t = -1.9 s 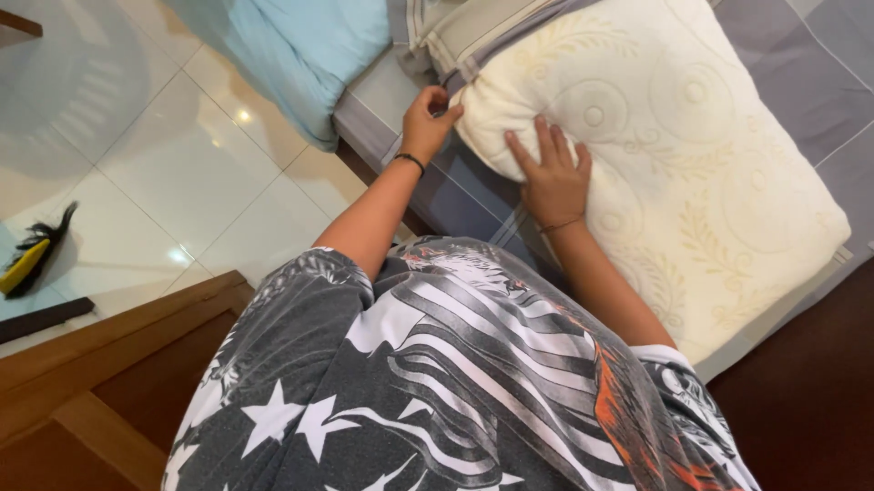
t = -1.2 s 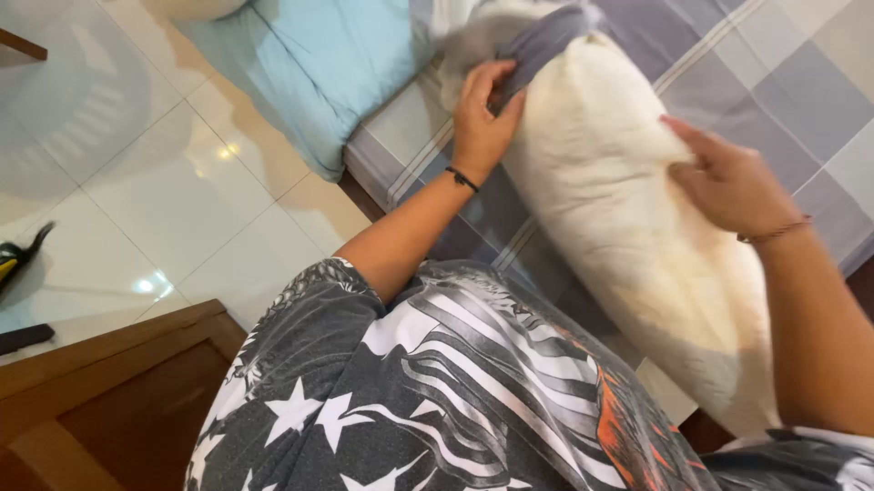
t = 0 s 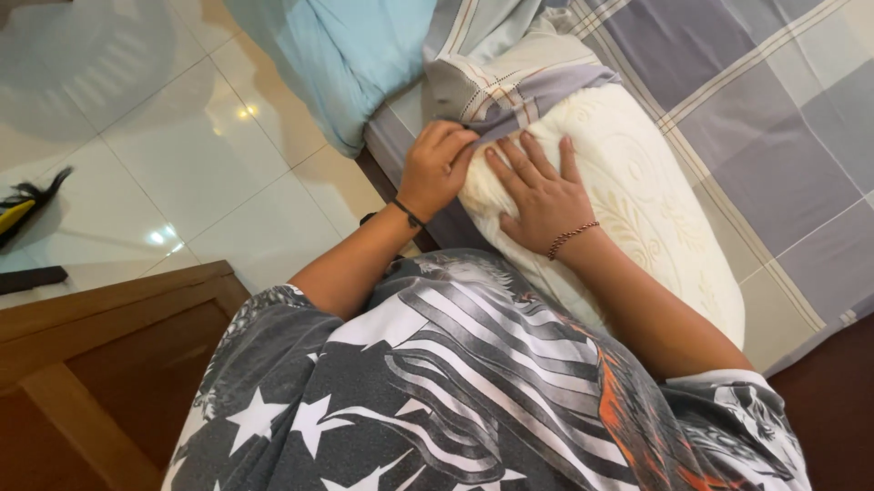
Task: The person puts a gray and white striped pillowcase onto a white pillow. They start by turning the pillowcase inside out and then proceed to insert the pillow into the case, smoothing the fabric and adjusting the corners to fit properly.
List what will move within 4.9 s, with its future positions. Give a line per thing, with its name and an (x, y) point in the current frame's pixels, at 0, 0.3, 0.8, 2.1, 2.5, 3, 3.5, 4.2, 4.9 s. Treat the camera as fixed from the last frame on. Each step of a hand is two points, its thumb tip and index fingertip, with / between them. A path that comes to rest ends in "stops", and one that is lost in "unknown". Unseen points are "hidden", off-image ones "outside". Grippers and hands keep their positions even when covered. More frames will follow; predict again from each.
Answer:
cream quilted pillow: (608, 211) (618, 204) (626, 219) (682, 197) (614, 194) (593, 190) (578, 179) (568, 183) (611, 208)
gray striped pillowcase: (508, 68) (516, 77) (521, 93) (731, 53) (731, 53) (731, 53) (712, 48) (709, 56) (782, 72)
left hand: (473, 153)/(476, 140) (513, 184)/(516, 175) (516, 217)/(523, 210) (606, 220)/(598, 198) (514, 172)/(517, 133) (638, 187)/(679, 146) (599, 206)/(626, 176) (611, 213)/(637, 182) (673, 75)/(700, 71)
right hand: (501, 219)/(491, 153) (493, 193)/(498, 162) (526, 208)/(520, 173) (720, 269)/(720, 283) (601, 292)/(597, 290) (611, 212)/(660, 192) (729, 159)/(732, 157) (665, 127)/(698, 100) (720, 200)/(725, 195)

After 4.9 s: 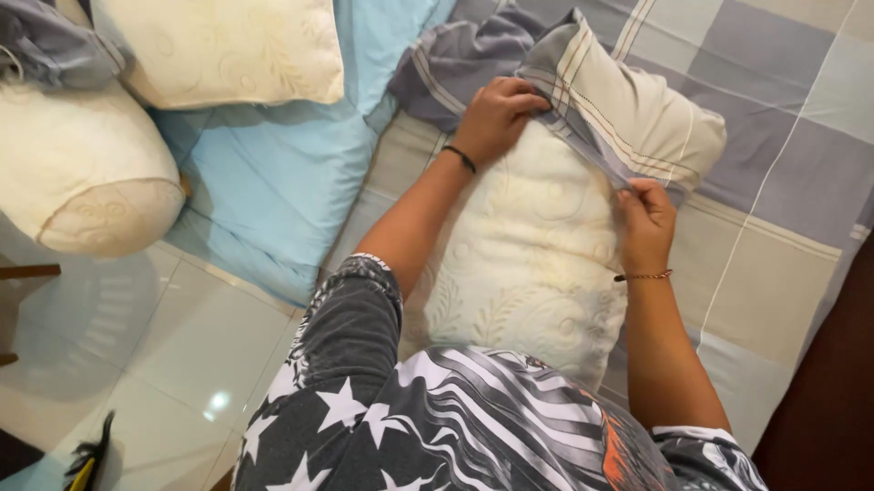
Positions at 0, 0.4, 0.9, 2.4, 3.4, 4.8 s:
cream quilted pillow: (535, 235) (528, 243) (527, 251) (514, 203) (502, 188) (483, 215)
gray striped pillowcase: (587, 95) (559, 118) (550, 125) (543, 62) (543, 62) (546, 72)
left hand: (526, 118)/(543, 108) (503, 124)/(498, 118) (464, 153)/(453, 148) (411, 229)/(393, 206) (437, 164)/(422, 118) (451, 240)/(442, 204)
right hand: (621, 191)/(621, 187) (539, 191)/(537, 184) (477, 209)/(485, 193) (583, 273)/(568, 268) (496, 224)/(512, 181) (572, 162)/(573, 163)

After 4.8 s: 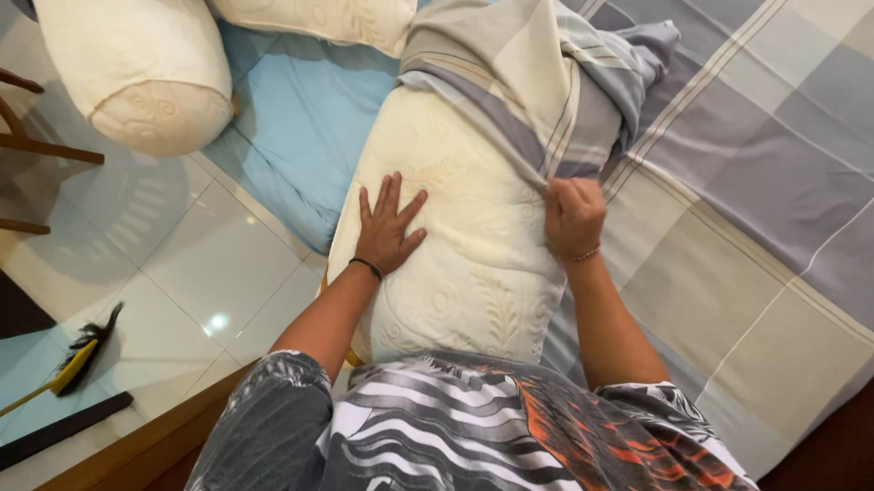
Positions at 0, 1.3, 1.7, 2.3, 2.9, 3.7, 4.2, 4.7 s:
cream quilted pillow: (464, 211) (514, 237) (518, 229) (522, 209) (517, 204) (503, 192) (505, 179) (514, 181)
gray striped pillowcase: (539, 79) (573, 92) (539, 86) (551, 56) (592, 83) (578, 81) (556, 57) (561, 50)
left hand: (427, 231)/(425, 193) (460, 119)/(460, 117) (443, 185)/(429, 173) (430, 182)/(432, 172) (441, 142)/(442, 134) (491, 118)/(494, 99) (454, 119)/(459, 110) (456, 94)/(460, 81)
right hand: (560, 178)/(561, 180) (460, 210)/(485, 166) (646, 119)/(673, 96) unknown

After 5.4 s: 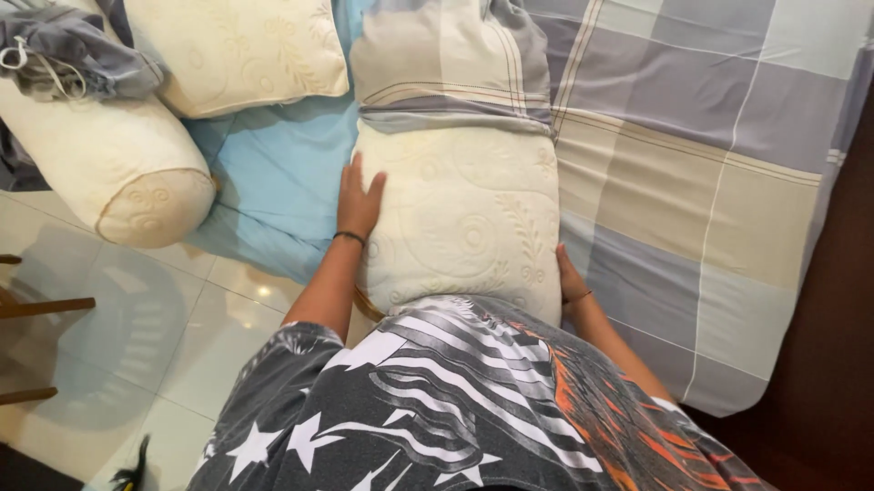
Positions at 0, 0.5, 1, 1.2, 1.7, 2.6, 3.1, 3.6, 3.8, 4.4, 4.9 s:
cream quilted pillow: (459, 184) (511, 168) (454, 203) (456, 226) (439, 248) (422, 248) (408, 263) (409, 259) (406, 253) (503, 201) (495, 199)
gray striped pillowcase: (453, 65) (453, 65) (426, 56) (424, 60) (418, 104) (396, 116) (375, 140) (365, 120) (370, 121) (500, 69) (498, 74)
left hand: (386, 178)/(365, 154) (429, 181)/(410, 147) (402, 86)/(387, 62) (397, 105)/(384, 89) (415, 165)/(415, 159) (376, 208)/(372, 209) (350, 234)/(333, 243) (342, 228)/(324, 242) (335, 229)/(319, 244) (430, 182)/(429, 188) (502, 175)/(496, 131)
right hand: (557, 242)/(531, 243) (569, 211)/(570, 184) (449, 193)/(447, 166) (412, 157)/(418, 109) (392, 216)/(387, 191) (456, 159)/(463, 158) (445, 205)/(452, 208) (452, 129)/(451, 125) (467, 142)/(465, 143) (563, 107)/(565, 102) (571, 135)/(574, 130)

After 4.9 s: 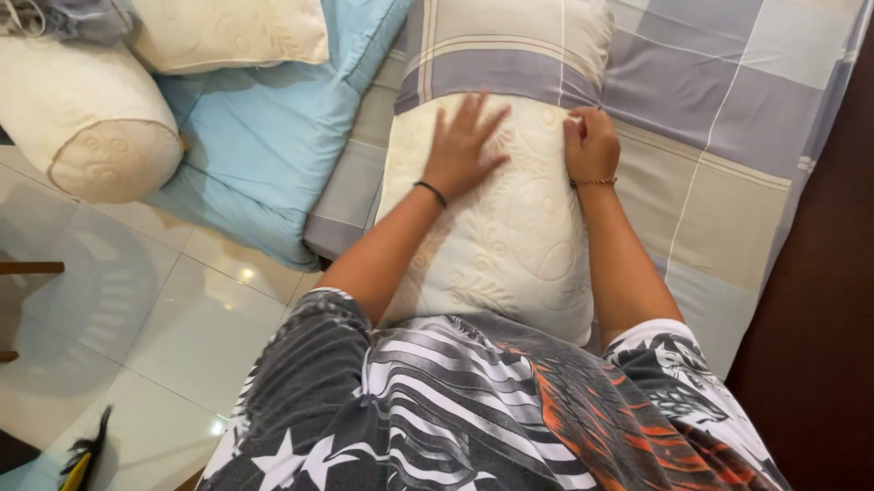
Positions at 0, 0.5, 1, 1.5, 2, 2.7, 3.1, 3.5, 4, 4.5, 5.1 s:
cream quilted pillow: (492, 177) (489, 181) (485, 191) (470, 182) (475, 182) (476, 177) (470, 177) (473, 178) (466, 180) (507, 181) (497, 196)
gray striped pillowcase: (505, 52) (503, 65) (502, 83) (481, 66) (490, 71) (489, 60) (480, 63) (484, 62) (474, 79) (516, 63) (492, 71)
left hand: (501, 155)/(498, 109) (488, 177)/(490, 141) (489, 178)/(491, 143) (481, 180)/(481, 142) (479, 182)/(475, 149) (469, 183)/(466, 146) (468, 181)/(464, 143) (469, 181)/(465, 144) (474, 177)/(472, 140) (430, 127)/(426, 102) (435, 161)/(424, 166)
right hand: (569, 121)/(573, 116) (551, 117)/(554, 113) (561, 144)/(562, 146) (519, 122)/(523, 112) (492, 149)/(496, 150) (571, 126)/(567, 120) (562, 165)/(564, 159) (550, 126)/(548, 129) (474, 185)/(480, 158) (457, 178)/(461, 151) (445, 195)/(456, 157)

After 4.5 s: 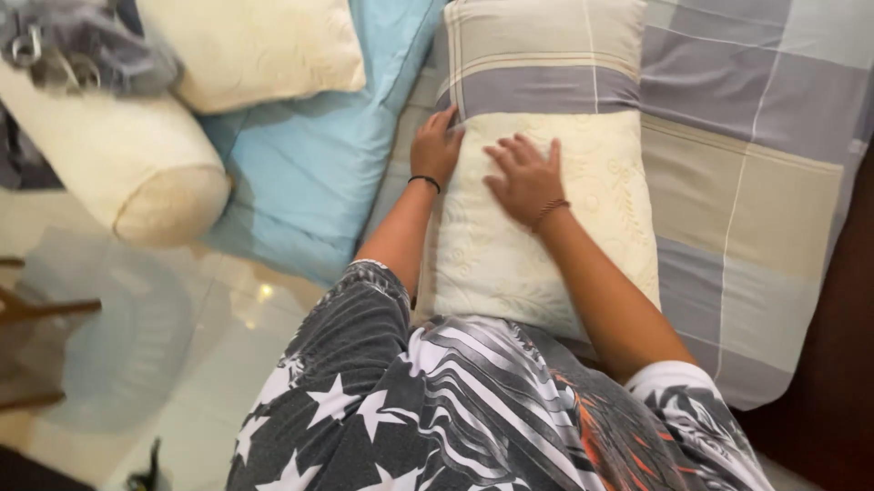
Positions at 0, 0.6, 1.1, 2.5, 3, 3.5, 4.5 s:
cream quilted pillow: (546, 177) (534, 194) (522, 203) (559, 175) (535, 184) (538, 191) (554, 200)
gray striped pillowcase: (544, 57) (522, 68) (512, 85) (501, 59) (476, 75) (481, 80) (471, 91)
left hand: (459, 130)/(454, 105) (470, 164)/(458, 170) (458, 196)/(447, 196) (449, 148)/(437, 125) (415, 154)/(413, 132) (430, 150)/(428, 129) (458, 199)/(452, 200)
right hand: (494, 179)/(496, 152) (482, 198)/(489, 158) (588, 154)/(582, 137) (494, 265)/(515, 266) (493, 205)/(491, 165) (473, 227)/(476, 191) (464, 220)/(475, 174)

